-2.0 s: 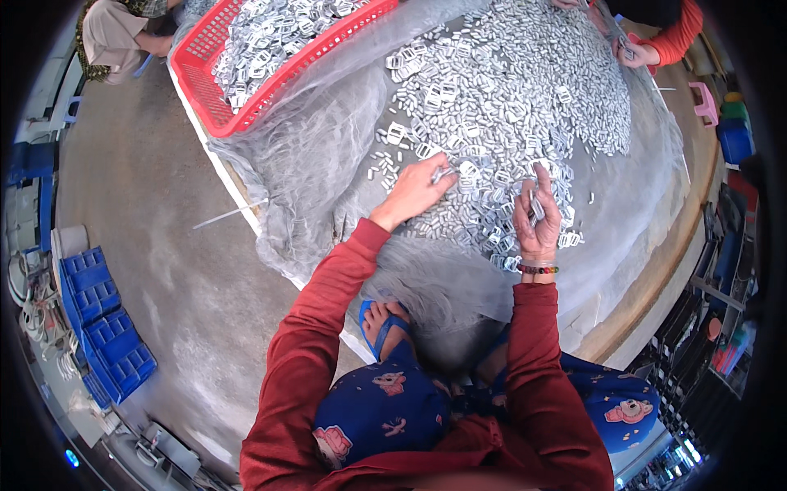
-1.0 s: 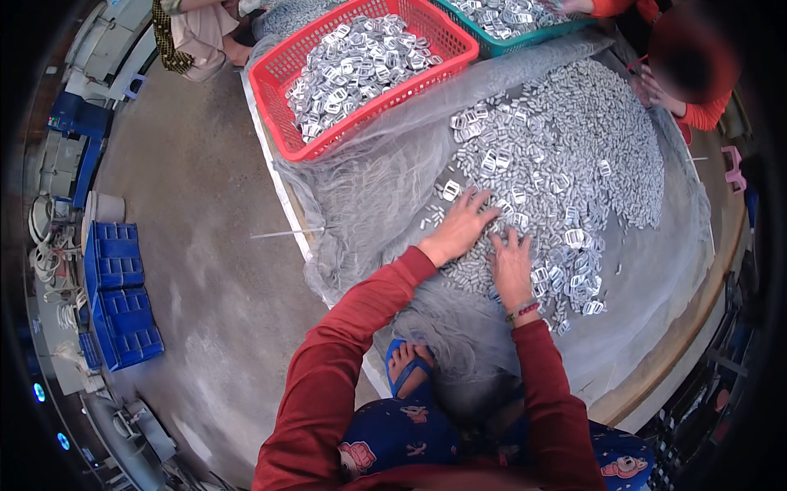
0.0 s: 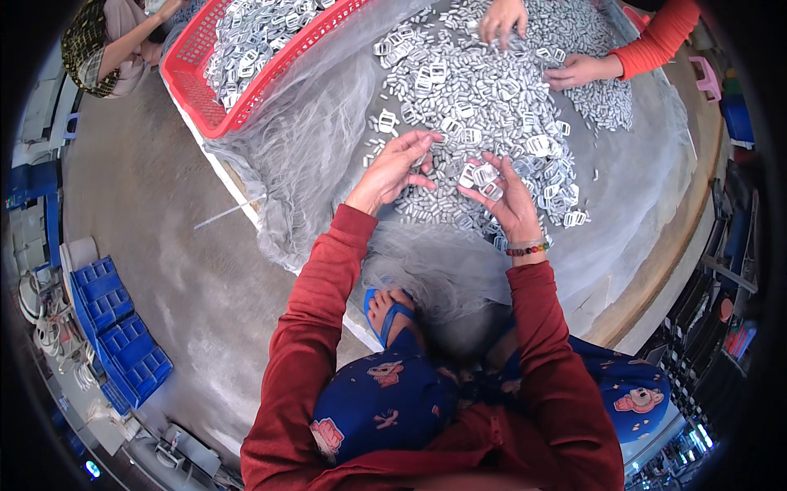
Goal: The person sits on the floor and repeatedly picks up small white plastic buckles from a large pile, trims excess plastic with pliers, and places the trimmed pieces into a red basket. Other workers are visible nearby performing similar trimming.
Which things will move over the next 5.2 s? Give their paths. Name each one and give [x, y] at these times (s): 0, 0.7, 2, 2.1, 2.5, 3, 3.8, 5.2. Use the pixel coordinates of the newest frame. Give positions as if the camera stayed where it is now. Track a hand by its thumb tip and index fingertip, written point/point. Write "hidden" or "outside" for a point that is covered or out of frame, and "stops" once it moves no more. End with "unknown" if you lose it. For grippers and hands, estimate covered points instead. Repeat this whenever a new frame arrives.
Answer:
handful of silver buckles: [482, 179] [495, 182] [512, 185] [522, 180] [501, 187] [524, 173] [469, 147] [497, 167]
handful of silver buckles: hidden [422, 150] [408, 158] [407, 163] hidden hidden hidden [439, 123]
left hand: [431, 141]/[442, 146] [431, 154]/[429, 149] [414, 136]/[418, 150] [418, 133]/[429, 143] [463, 170]/[451, 161] [460, 172]/[457, 154] [411, 158]/[398, 152] [442, 127]/[435, 113]
right hand: [506, 158]/[484, 155] [531, 169]/[493, 154] [502, 167]/[501, 160] [499, 173]/[510, 150] [489, 182]/[492, 178] [522, 176]/[522, 144] [464, 149]/[466, 133] [501, 149]/[492, 136]

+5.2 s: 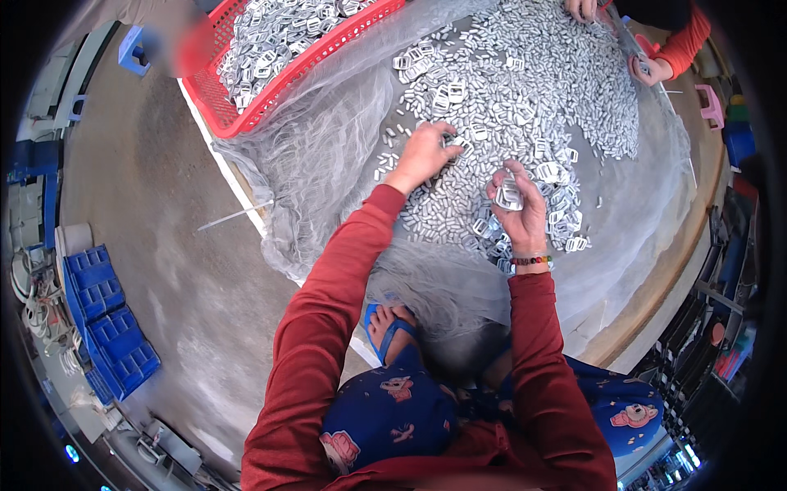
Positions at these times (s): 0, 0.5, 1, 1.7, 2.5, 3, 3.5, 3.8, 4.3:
handful of silver buckles: [508, 191] [512, 184] [515, 176] hidden hidden hidden hidden hidden hidden
handful of silver buckles: [453, 142] [407, 123] [425, 155] hidden hidden hidden hidden hidden hidden
handful of silver buckles: hidden hidden hidden hidden hidden [428, 169] [404, 174] [413, 180] [386, 163]
left hand: [455, 147]/[449, 133] [423, 122]/[423, 118] [431, 142]/[432, 127] [314, 19]/[353, 12] [454, 130]/[448, 117] [432, 152]/[431, 130] [420, 178]/[407, 167] [426, 182]/[416, 184] [393, 141]/[396, 133]
right hand: [513, 174]/[505, 161] [472, 147]/[469, 142] [496, 168]/[497, 168] [468, 104]/[481, 64] [458, 153]/[463, 133] [511, 181]/[498, 164] [467, 190]/[471, 167] [456, 176]/[467, 167] [514, 170]/[519, 174]

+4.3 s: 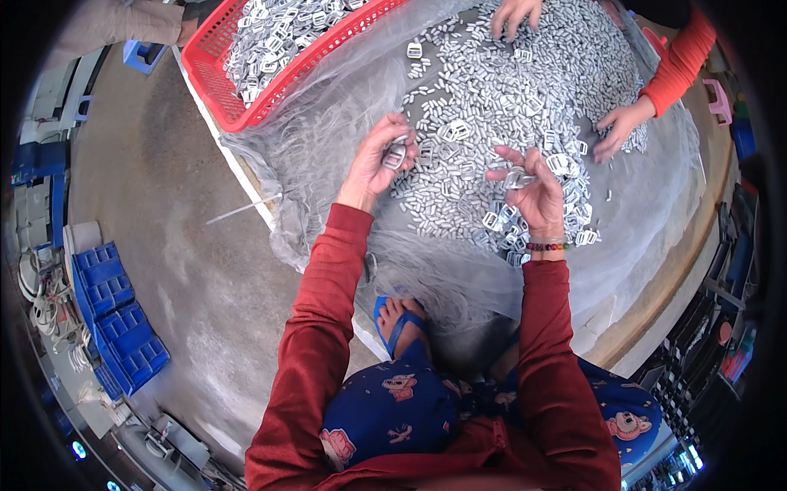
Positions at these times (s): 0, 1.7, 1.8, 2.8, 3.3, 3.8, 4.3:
handful of silver buckles: [395, 155] [407, 149] [409, 147] hidden hidden hidden hidden
handful of silver buckles: [518, 179] [502, 174] [509, 175] [461, 131] [465, 60] hidden hidden
left hand: [401, 133]/[405, 125] [411, 133]/[410, 128] [420, 133]/[419, 126] [287, 39]/[255, 36] [285, 10]/[288, 8] outside/[309, 0] [315, 3]/[302, 2]
right hand: [523, 162]/[529, 166] [505, 154]/[498, 158] [513, 158]/[505, 161] [463, 138]/[467, 124] [460, 43]/[460, 41] outside [336, 7]/outside

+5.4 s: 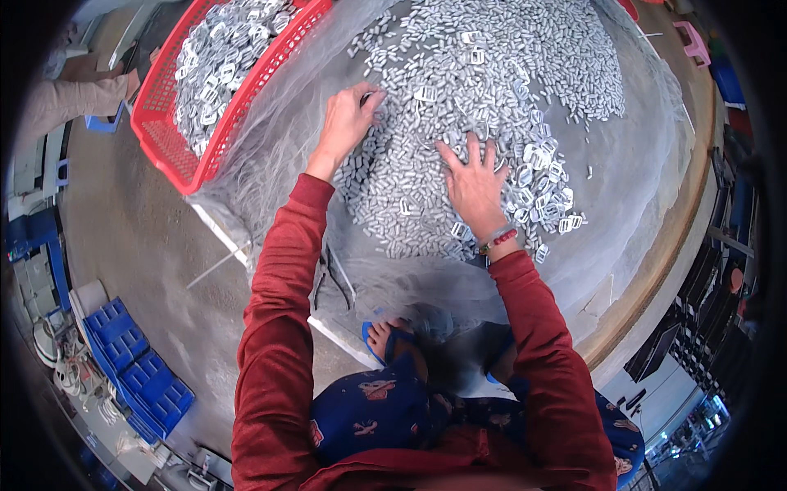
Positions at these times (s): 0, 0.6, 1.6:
left hand: [378, 101]/[378, 96] [438, 204]/[440, 183] [408, 256]/[400, 240]
right hand: [448, 173]/[440, 144] [521, 188]/[494, 185] [448, 268]/[434, 242]

